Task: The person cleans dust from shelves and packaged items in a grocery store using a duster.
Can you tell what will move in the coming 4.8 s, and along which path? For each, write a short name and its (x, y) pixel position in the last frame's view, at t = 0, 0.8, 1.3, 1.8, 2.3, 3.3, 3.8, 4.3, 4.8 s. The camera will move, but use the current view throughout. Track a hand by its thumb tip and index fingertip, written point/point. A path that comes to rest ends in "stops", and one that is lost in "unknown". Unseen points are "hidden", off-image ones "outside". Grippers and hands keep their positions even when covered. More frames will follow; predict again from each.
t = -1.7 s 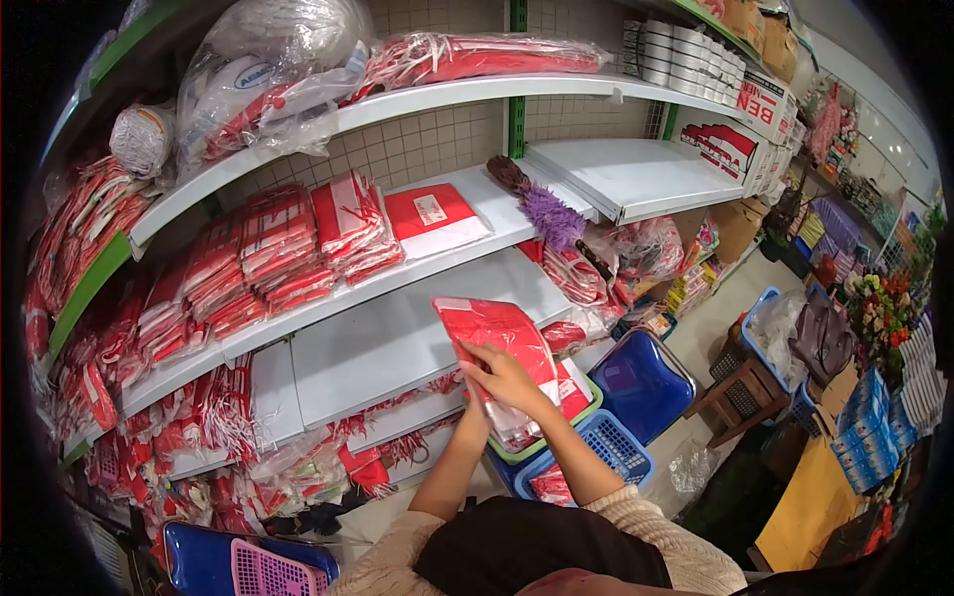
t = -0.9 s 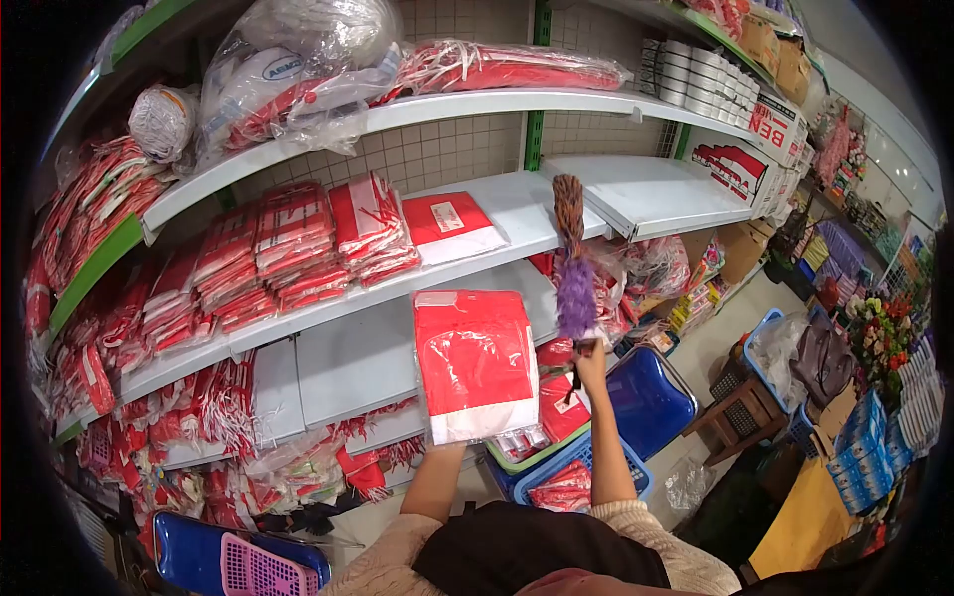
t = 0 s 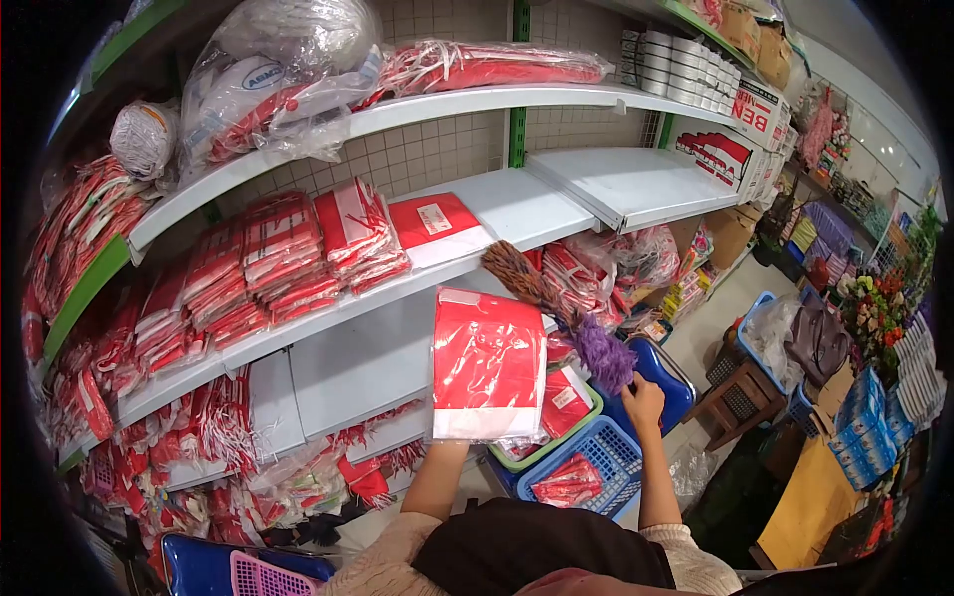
purple and brown feather duster: (581, 331) (587, 333) (563, 364) (544, 228) (534, 215) stops
right hand: (624, 385)/(631, 383) (622, 400)/(631, 396) (607, 397)/(614, 388) (582, 267)/(585, 245) (546, 311)/(557, 293) (474, 191)/(487, 184) (478, 202)/(479, 201) (488, 263)/(497, 246) (528, 398)/(527, 392)

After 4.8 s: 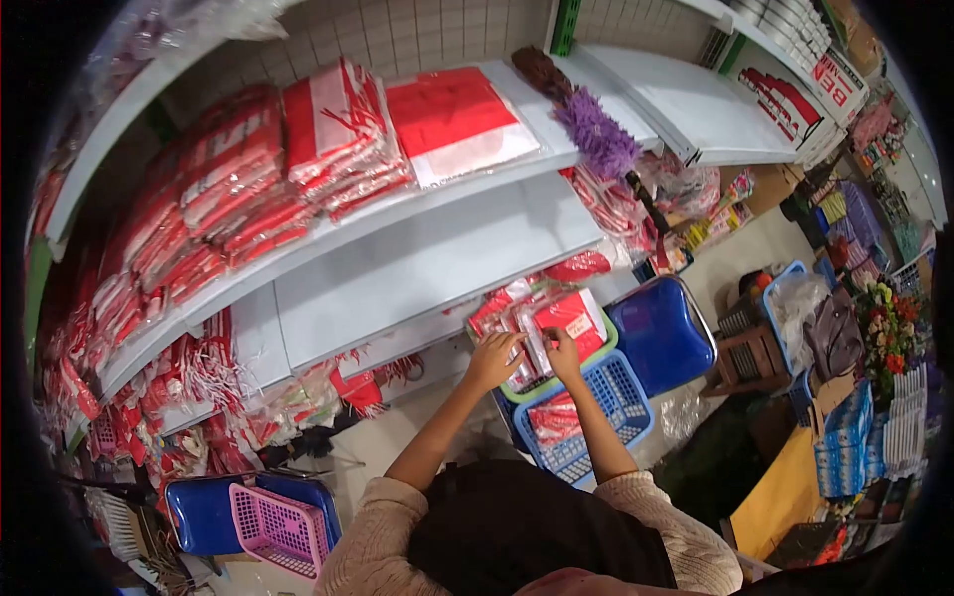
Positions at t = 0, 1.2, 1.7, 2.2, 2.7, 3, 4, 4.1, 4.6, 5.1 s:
purple and brown feather duster: (592, 127) (592, 127) (592, 127) (592, 127) (592, 127) (594, 128) (574, 382) (580, 349) (583, 371) (597, 360)
red and white flag packet with label: (574, 323) (557, 336) (519, 357) (487, 325) hidden hidden hidden hidden hidden hidden
left hand: (521, 354)/(523, 335) (508, 363)/(523, 362) (482, 361)/(508, 353) unknown
right hand: (546, 338)/(545, 330) (536, 381)/(539, 370) (515, 411)/(512, 394) (522, 404)/(511, 393) (615, 245)/(625, 219) (634, 206)/(644, 178) (664, 362)/(674, 369) (663, 356)/(673, 364) (669, 366)/(675, 364) (671, 359)/(681, 361)

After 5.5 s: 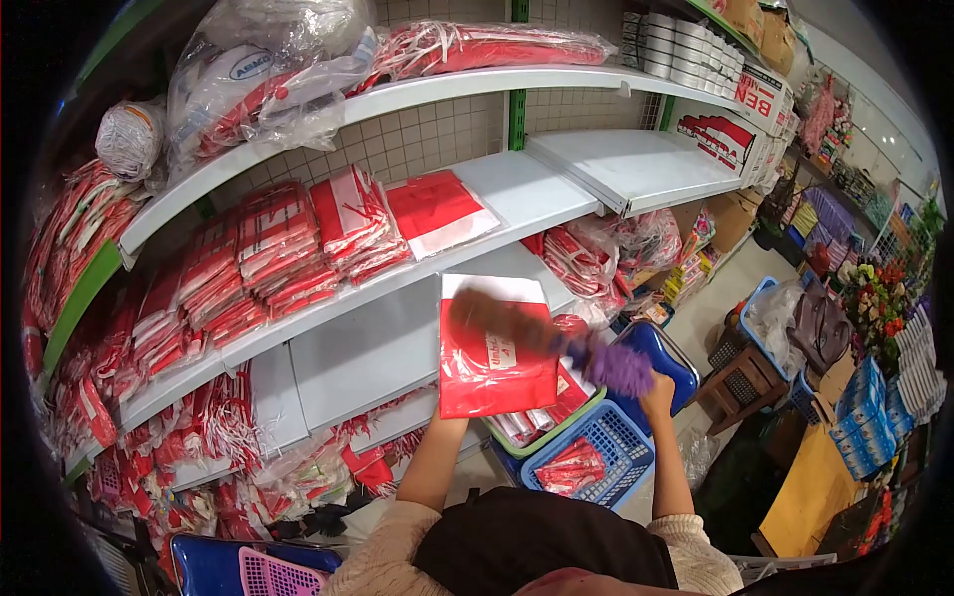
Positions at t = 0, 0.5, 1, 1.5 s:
purple and brown feather duster: (581, 350) (582, 259) (535, 202) (533, 201)
right hand: (638, 376)/(644, 372) (618, 330)/(625, 325) (573, 240)/(571, 225) (540, 306)/(545, 300)

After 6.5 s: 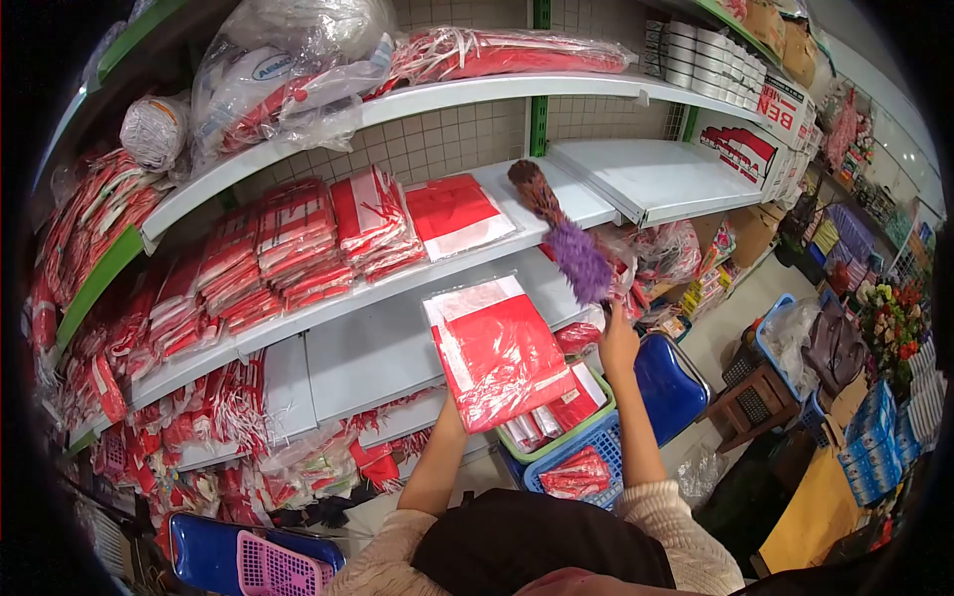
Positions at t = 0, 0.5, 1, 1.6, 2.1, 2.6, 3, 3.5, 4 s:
purple and brown feather duster: (571, 247) (556, 204) stops
red and white flag packet with label: hidden hidden (510, 315) (468, 214) (458, 209) (461, 218) stops
right hand: (610, 322)/(615, 306) (594, 239)/(596, 226) (556, 290)/(560, 274) (494, 187)/(495, 188) (498, 197)/(495, 197) (502, 277)/(511, 250) (523, 376)/(525, 363) (549, 409)/(554, 398) (552, 415)/(553, 406)

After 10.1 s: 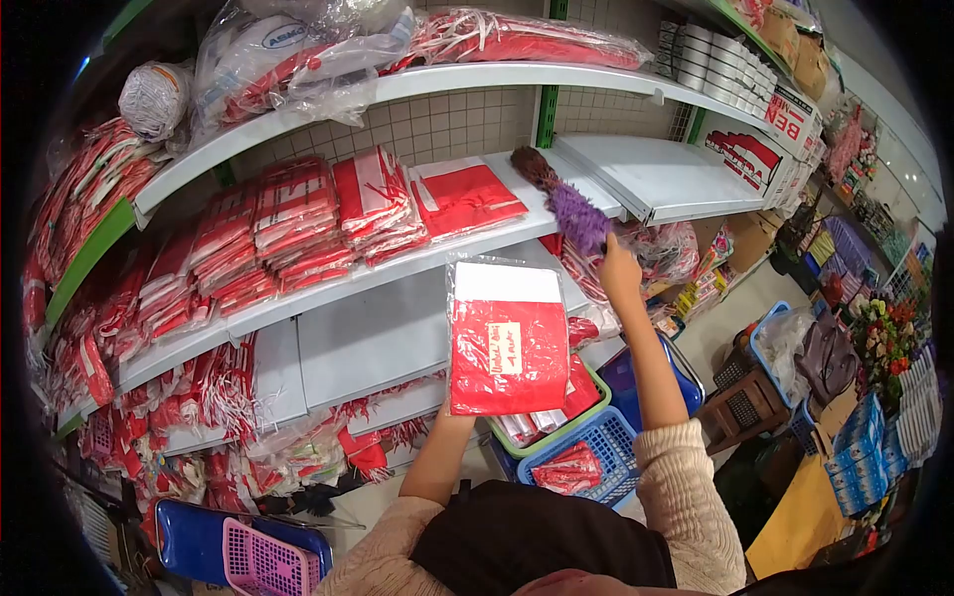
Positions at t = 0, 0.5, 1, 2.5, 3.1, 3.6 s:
purple and brown feather duster: (574, 213) (571, 200) (571, 200) (571, 203) (605, 282) (558, 317)
red and white flag packet with label: hidden hidden (521, 346) (488, 342) hidden hidden
right hand: (609, 258)/(611, 239) (584, 254)/(591, 227) (564, 348)/(558, 334) (594, 260)/(605, 250) (606, 359)/(607, 363) (611, 371)/(621, 370)

